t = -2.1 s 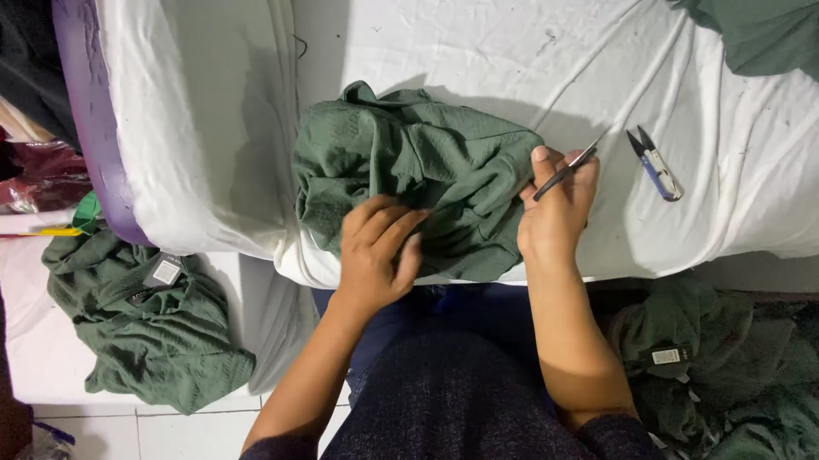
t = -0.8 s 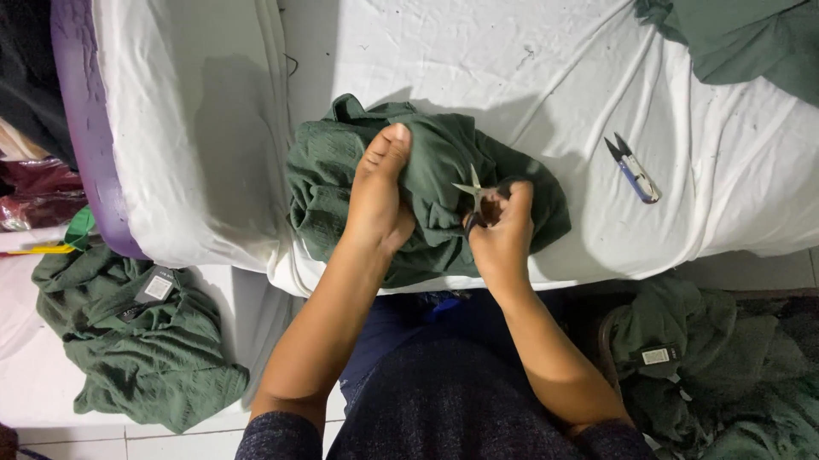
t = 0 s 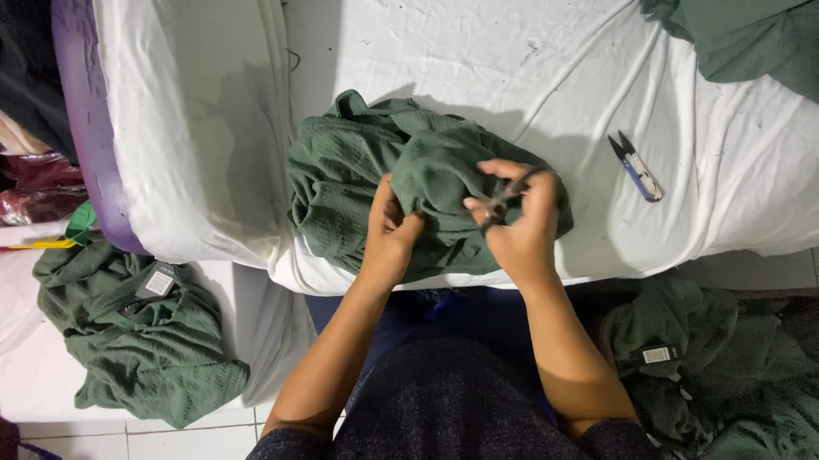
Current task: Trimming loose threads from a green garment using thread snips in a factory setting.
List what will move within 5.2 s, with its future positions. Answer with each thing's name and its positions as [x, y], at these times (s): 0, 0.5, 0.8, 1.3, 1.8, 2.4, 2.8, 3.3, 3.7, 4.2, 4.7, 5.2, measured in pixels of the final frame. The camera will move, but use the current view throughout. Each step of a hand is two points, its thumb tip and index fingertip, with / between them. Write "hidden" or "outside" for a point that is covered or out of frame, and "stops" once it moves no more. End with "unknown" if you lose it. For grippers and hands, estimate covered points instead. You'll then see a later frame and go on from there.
green textured garment: [422, 183] [424, 182] [426, 181] [418, 167] [437, 182] [426, 184] [432, 185] [426, 190] [414, 183] [414, 209] [418, 194] [419, 195]
black-handled scissors: [502, 201] [543, 176] [535, 175] [492, 220] [697, 168] [486, 200] [556, 200] [478, 240] [421, 196] [480, 159] [455, 220] [489, 178]
left hand: [421, 210]/[421, 175] [420, 212]/[415, 176] [434, 195]/[432, 196] [443, 157]/[451, 195] [329, 192]/[300, 171] [435, 263]/[434, 250] [380, 219]/[350, 195] [364, 237]/[363, 235] [333, 246]/[331, 240] [413, 255]/[389, 224] [334, 190]/[351, 209] [327, 192]/[329, 191]
right hand: [460, 198]/[492, 170] [507, 170]/[520, 175] [496, 175]/[515, 177] [457, 220]/[497, 207] [675, 128]/[707, 152] [458, 192]/[491, 187] [528, 188]/[557, 197] [437, 219]/[446, 220] [433, 213]/[433, 192] [432, 178]/[450, 171] [407, 219]/[455, 200] [442, 191]/[458, 181]

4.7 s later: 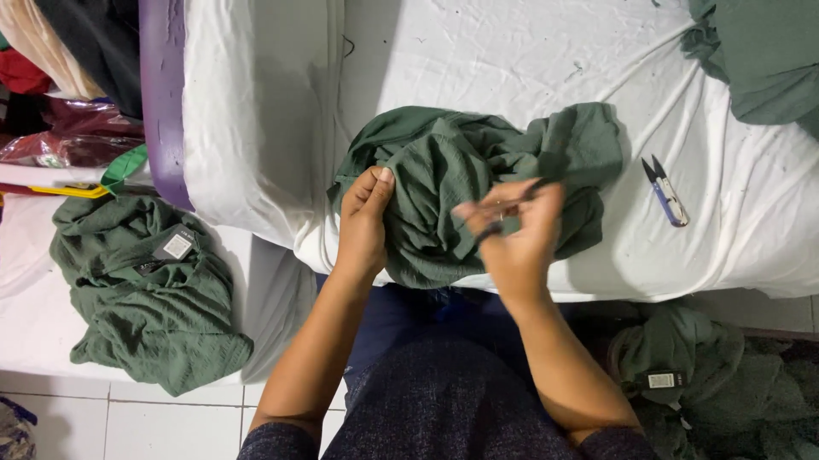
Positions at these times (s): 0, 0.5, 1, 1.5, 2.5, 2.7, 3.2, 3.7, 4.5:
green textured garment: [461, 185] [463, 185] [464, 184] [469, 184] [468, 188] [469, 188] [470, 189] [473, 143] [470, 182]
black-handled scissors: [502, 211] [536, 176] [533, 183] [530, 184] [528, 180] [524, 187] [518, 190] [454, 178] [544, 114]
left hand: [380, 171]/[393, 192] [373, 172]/[374, 172] [434, 202]/[437, 205] [432, 179]/[434, 183] [437, 207]/[430, 189] [434, 203]/[427, 182] [378, 151]/[382, 142] [385, 152]/[392, 139] [410, 121]/[400, 138]
right hand: [454, 204]/[504, 191] [489, 184]/[505, 176] [489, 189]/[515, 179] [495, 171]/[531, 165] [483, 186]/[511, 179] [487, 189]/[516, 182] [508, 171]/[534, 176] [450, 179]/[468, 171] [502, 106]/[543, 94]

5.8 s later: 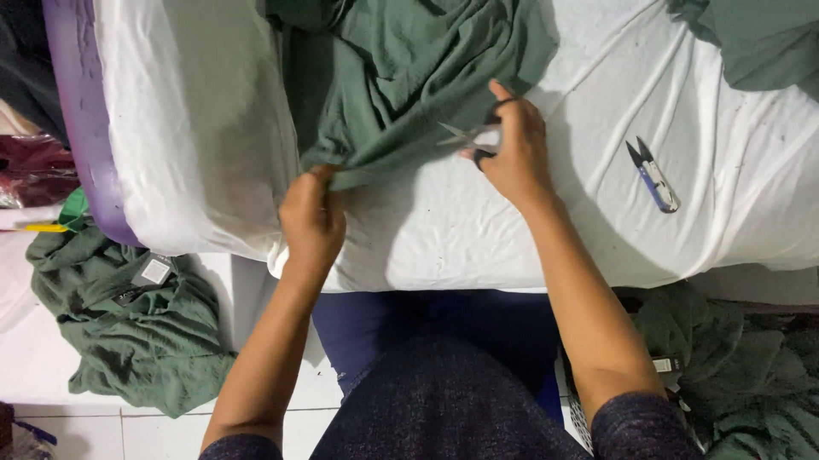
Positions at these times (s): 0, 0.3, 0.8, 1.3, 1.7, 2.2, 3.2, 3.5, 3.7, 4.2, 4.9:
green textured garment: [416, 77] [368, 109] [370, 111] [453, 158] [447, 146] [54, 32] [434, 132] [448, 147] [450, 176] [431, 23] [462, 152]
black-handled scissors: [476, 135] [476, 78] [546, 60] [642, 224] [651, 116] [613, 124] [555, 137] [735, 208] [714, 252] [693, 245] [670, 237]
left hand: [323, 198]/[335, 169] [233, 257]/[239, 240] [40, 213]/[73, 192] [184, 257]/[197, 214] [228, 180]/[269, 162] [7, 54]/[2, 25] [279, 248]/[270, 246] [269, 291]/[256, 254] [242, 282]/[240, 261] [111, 31]/outside [289, 279]/[288, 265]
right hand: [463, 158]/[495, 124] [477, 110]/[491, 73] [533, 78]/[564, 39] [594, 249]/[628, 184] [654, 129]/[683, 84] unknown

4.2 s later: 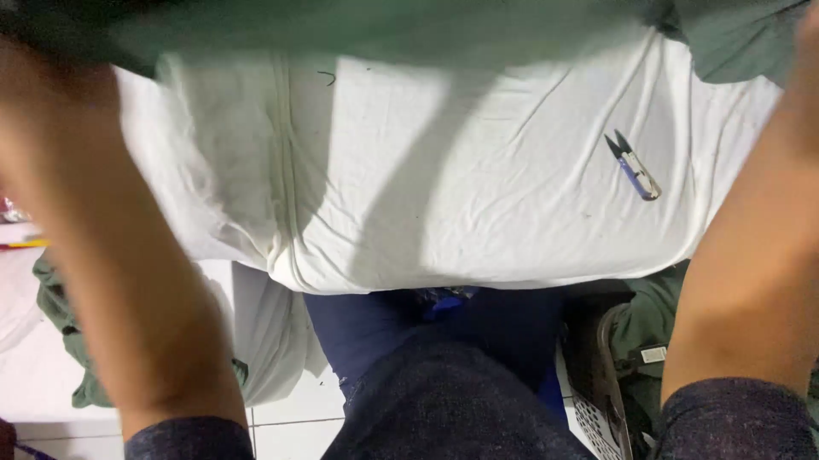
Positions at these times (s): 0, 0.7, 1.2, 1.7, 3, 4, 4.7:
green textured garment: [409, 28] [448, 151] [448, 159] [440, 138] [439, 187] [442, 187] [441, 178]
black-handled scissors: [671, 227] [651, 223] [689, 237] [582, 205] [495, 222] [535, 212] [511, 217]
left hand: [123, 46]/outside [288, 279]/[287, 264] [287, 270]/[275, 253] [319, 231]/[326, 213] [357, 301]/[344, 280] [317, 226]/[305, 219] [297, 208]/[310, 204]
right hand: [701, 105]/[732, 60] [637, 240]/[653, 224] [672, 258]/[695, 239] [556, 215]/[578, 181] [468, 218]/[491, 210] [525, 198]/[534, 194] [498, 206]/[514, 216]

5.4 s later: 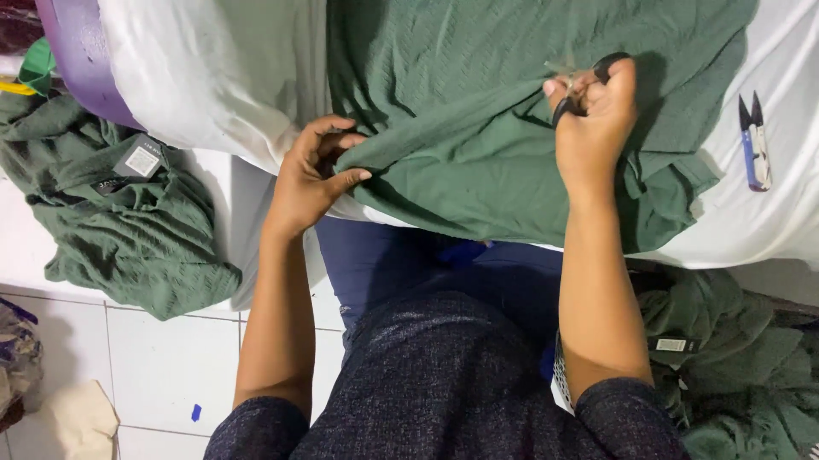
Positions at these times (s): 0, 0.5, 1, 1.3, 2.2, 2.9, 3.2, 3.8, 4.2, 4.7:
black-handled scissors: [576, 87] [577, 73] [444, 193] [438, 204] [448, 268] [652, 194] [729, 174] [706, 127] [733, 191] [714, 181]
left hand: [366, 175]/[349, 126] [359, 167]/[359, 145] [405, 169]/[399, 161] [403, 167]/[399, 164] [397, 169]/[391, 168] [329, 165]/[329, 166] [296, 148]/[294, 136] [330, 109]/[333, 105] [278, 137]/[286, 145] [395, 169]/[397, 184]
right hand: [550, 85]/[592, 83] [559, 82]/[597, 77] [415, 184]/[448, 183] [422, 180]/[444, 190] [426, 253]/[441, 252] [621, 197]/[680, 198] [701, 173]/[758, 160] [671, 130]/[727, 125] [709, 210]/[760, 190] [679, 187]/[727, 187]

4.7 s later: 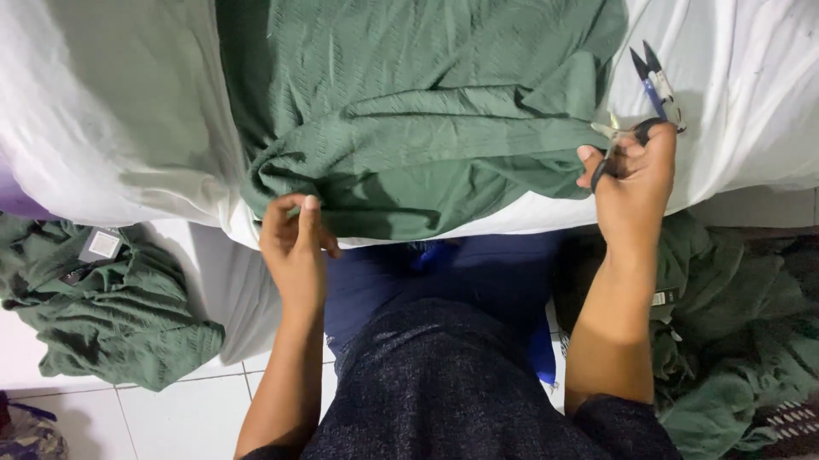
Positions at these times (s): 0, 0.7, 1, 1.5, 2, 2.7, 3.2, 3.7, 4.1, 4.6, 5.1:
green textured garment: [416, 112] [396, 104] [394, 105] [391, 107] [389, 107] [391, 111] [388, 110] [390, 113] [388, 111] [392, 111] [398, 118]
black-handled scissors: [617, 138] [482, 255] [520, 198] [520, 185] [545, 126] [549, 153] [497, 162] [569, 159] [502, 143] [606, 184] [562, 122]
left hand: [310, 200]/[319, 213] [421, 141]/[421, 148] [372, 120]/[378, 129] [369, 135]/[357, 127] [370, 133]/[362, 125] [405, 172]/[346, 104] [417, 182]/[386, 128] [364, 190]/[357, 165] [328, 166]/[329, 164] [347, 232]/[332, 224] [275, 149]/[251, 125]
right hand: [589, 151]/[629, 141] [465, 231]/[493, 238] [487, 187]/[514, 189] [498, 180]/[525, 176] [511, 120]/[550, 121] [503, 159]/[538, 126] [462, 168]/[494, 150] [535, 150]/[569, 142] [501, 149]/[515, 143] [568, 170]/[615, 167] [529, 129]/[575, 117]

